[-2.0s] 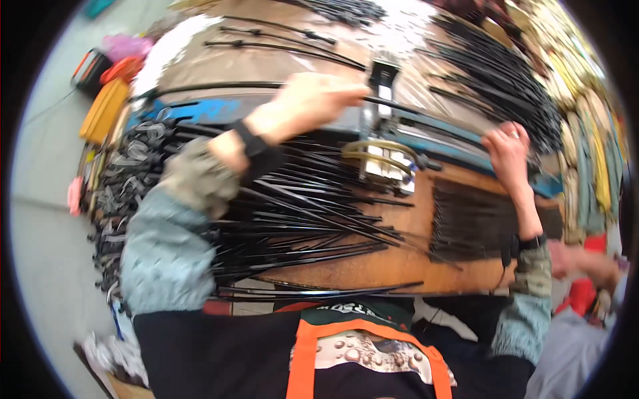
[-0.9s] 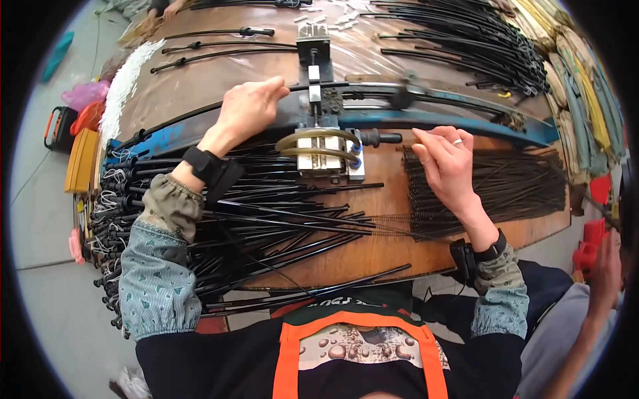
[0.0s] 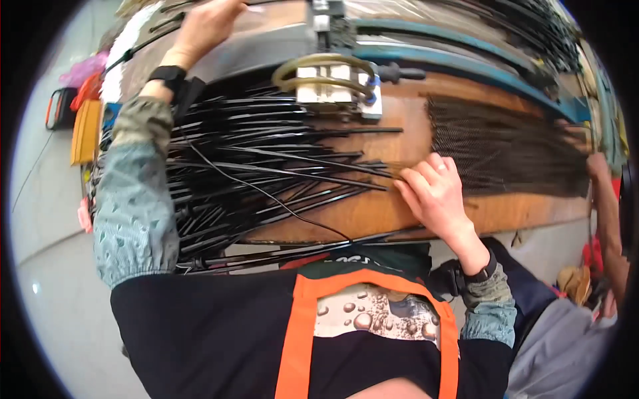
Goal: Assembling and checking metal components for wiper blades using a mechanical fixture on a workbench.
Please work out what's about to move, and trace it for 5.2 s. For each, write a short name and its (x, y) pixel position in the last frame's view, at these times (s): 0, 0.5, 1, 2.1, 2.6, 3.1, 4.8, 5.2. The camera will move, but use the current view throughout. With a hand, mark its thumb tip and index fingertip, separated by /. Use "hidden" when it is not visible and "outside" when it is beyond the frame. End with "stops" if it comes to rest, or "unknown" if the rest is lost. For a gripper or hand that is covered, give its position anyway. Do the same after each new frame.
black rod with end fittings: (200, 15) (219, 10) (219, 10) (219, 10) (219, 10) (219, 10) (219, 10) hidden
black rod with end fittings: hidden (211, 173) (310, 159) (109, 96) (119, 87) (126, 96) (249, 32) (206, 21)
long coil spring: (439, 182) (465, 197) (461, 173) outside outside (372, 8) hidden hidden
black valve lever: (404, 74) (404, 74) (404, 74) (404, 74) (404, 74) (404, 74) (413, 87) (412, 78)
left hand: (246, 13)/(246, 7) (301, 165)/(301, 159) (295, 128)/(340, 110) (136, 84)/(134, 61) (147, 71)/(147, 47) (176, 68)/(181, 48) (288, 32)/(276, 35) (252, 17)/(247, 16)
right hand: (402, 182)/(408, 176) (407, 176)/(409, 165) (439, 164)/(446, 138) (298, 16)/(299, 13) (297, 11)/(301, 5) (378, 9)/(385, 9) (417, 90)/(417, 76) (394, 160)/(414, 149)

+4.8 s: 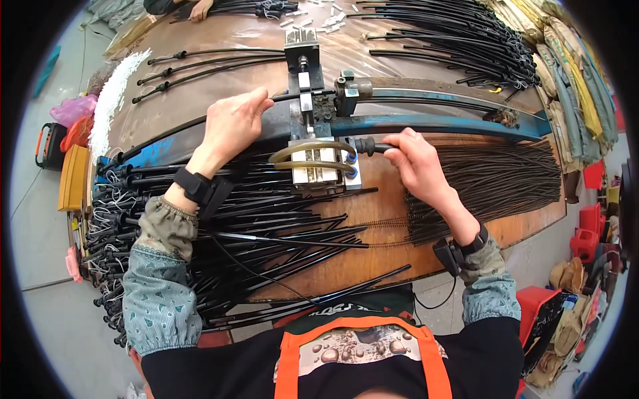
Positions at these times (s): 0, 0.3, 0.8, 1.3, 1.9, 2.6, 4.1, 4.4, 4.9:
black rod with end fittings: (235, 108) (195, 92) (174, 73) (174, 73) (174, 73) (174, 73) hidden hidden hidden
black rod with end fittings: (240, 236) (240, 236) (233, 221) (147, 140) (104, 157) (125, 151) (225, 107) (236, 105) (186, 110)
long coil spring: hidden hidden (414, 220) (419, 99) outside (352, 74) hidden hidden hidden
left hand: (266, 101)/(256, 105) (234, 86)/(228, 84) (282, 241)/(285, 230) (182, 136)/(194, 116) (113, 155)/(110, 136) (149, 139)/(154, 119) (262, 102)/(253, 104) (271, 96)/(264, 98) (215, 113)/(214, 111)
right hand: (384, 147)/(382, 134) (369, 213)/(385, 201) (368, 230)/(371, 222) (438, 147)/(435, 132) (290, 66)/(285, 61) (377, 77)/(376, 77) (385, 148)/(383, 131) (382, 141)/(384, 127) (376, 234)/(366, 222)

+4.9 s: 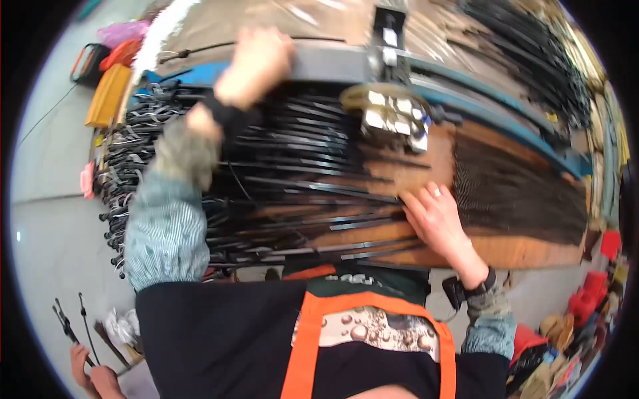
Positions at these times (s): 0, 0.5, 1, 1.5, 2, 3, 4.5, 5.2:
black rod with end fittings: (255, 42) (235, 39) stops
black rod with end fittings: hidden (274, 163) (173, 47) (176, 65) (185, 67) (306, 54) (240, 29) (240, 29)
long coil spring: (444, 204) (476, 199) outside (386, 5) outside (471, 84) hidden hidden
long coil spring: hidden hidden hidden hidden hidden hidden (453, 200) (482, 62)
left hand: (281, 54)/(279, 52) (344, 186)/(368, 170) (203, 20)/(200, 4) (195, 56)/(193, 34) (192, 59)/(192, 44) (348, 52)/(337, 50) (302, 158)/(301, 164) (257, 47)/(288, 11)
right hand: (411, 212)/(406, 196) (435, 191)/(442, 172) (456, 57)/(448, 41) (401, 42)/(398, 31) (352, 41)/(352, 37) (493, 90)/(496, 90) (422, 198)/(418, 190) (482, 126)/(480, 114)

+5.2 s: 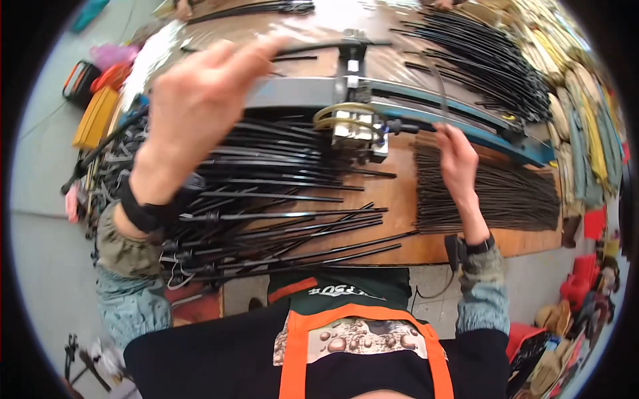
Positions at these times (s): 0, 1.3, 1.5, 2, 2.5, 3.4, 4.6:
black rod with end fittings: (220, 65) (279, 66) (280, 69) (292, 65) (296, 70) hidden hidden
black rod with end fittings: hidden hidden hidden hidden (300, 262) (306, 255) (487, 164)
long coil spring: (437, 80) (452, 106) (447, 105) (447, 102) hidden hidden hidden
long coil spring: hidden hidden hidden hidden hidden (444, 228) (504, 202)
left hand: (261, 68)/(286, 42) (325, 80)/(320, 75) (322, 77)/(311, 76) (326, 77)/(318, 77) (317, 81)/(309, 81) (347, 229)/(349, 227) (475, 163)/(487, 163)
right hand: (442, 135)/(439, 125) (469, 109)/(468, 106) (465, 107)/(465, 105) (466, 109)/(462, 97) (414, 148)/(414, 133) (437, 224)/(431, 216) (494, 199)/(512, 185)

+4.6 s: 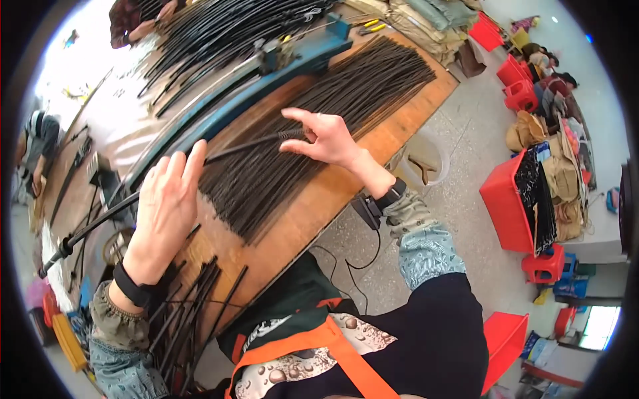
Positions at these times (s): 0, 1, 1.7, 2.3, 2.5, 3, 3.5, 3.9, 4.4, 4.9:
black rod with end fittings: (165, 185) (109, 208) (105, 272) (115, 278) (122, 287) (122, 293) (137, 301) (151, 313) (139, 311) (148, 312)
long coil spring: (295, 134) hidden (189, 192) (200, 205) (196, 213) (203, 236) (208, 251) (208, 257) (199, 245) (209, 265)
left hand: (190, 170)/(197, 157) (122, 214)/(128, 193) (130, 257)/(126, 244) (133, 274)/(129, 266) (139, 280)/(138, 270) (143, 283)/(140, 277) (159, 294)/(156, 291) (165, 300)/(170, 304) (149, 296)/(161, 315) (170, 305)/(170, 307)
right hand: (283, 143)/(283, 111) (222, 158)/(223, 151) (180, 192)/(184, 192) (205, 205)/(203, 197) (195, 210)/(194, 201) (204, 238)/(201, 232) (209, 253)/(208, 245) (203, 261)/(205, 254) (206, 257)/(208, 245) (205, 273)/(205, 263)

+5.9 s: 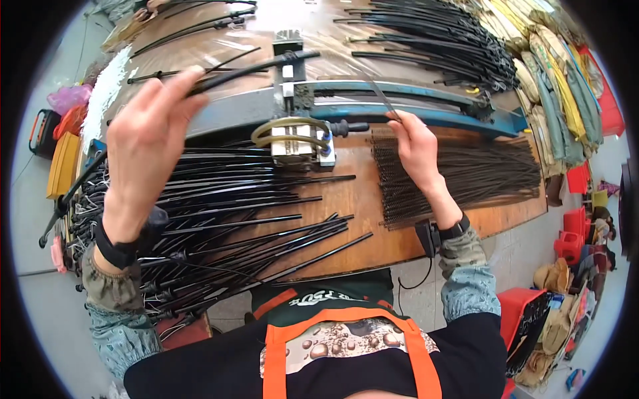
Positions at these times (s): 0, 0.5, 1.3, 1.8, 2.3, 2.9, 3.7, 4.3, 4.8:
black rod with end fittings: (165, 103) (85, 145) (199, 100) (201, 102) (218, 96) (196, 87) (195, 88) (194, 90) hidden
black rod with end fittings: (275, 279) (275, 279) (275, 279) (275, 279) (275, 279) (275, 279) (252, 289) (289, 269) (380, 124)
long coil spring: (369, 80) (256, 18) (385, 86) (385, 88) hidden hidden hidden hidden hidden
long coil spring: hidden hidden hidden hidden hidden hidden (410, 219) (429, 234) (450, 169)
left hand: (200, 113)/(203, 84) (114, 131)/(111, 116) (251, 94)/(244, 94) (259, 92)/(251, 93) (248, 94)/(241, 96) (205, 81)/(208, 79) (349, 254)/(349, 246) (369, 259)/(370, 250) (405, 141)/(435, 135)
right hand: (390, 116)/(385, 108) (264, 76)/(263, 75) (408, 84)/(413, 86) (402, 87)/(405, 87) (371, 138)/(366, 119) (392, 215)/(395, 211) (392, 221)/(388, 216) (404, 239)/(400, 225) (453, 173)/(469, 153)

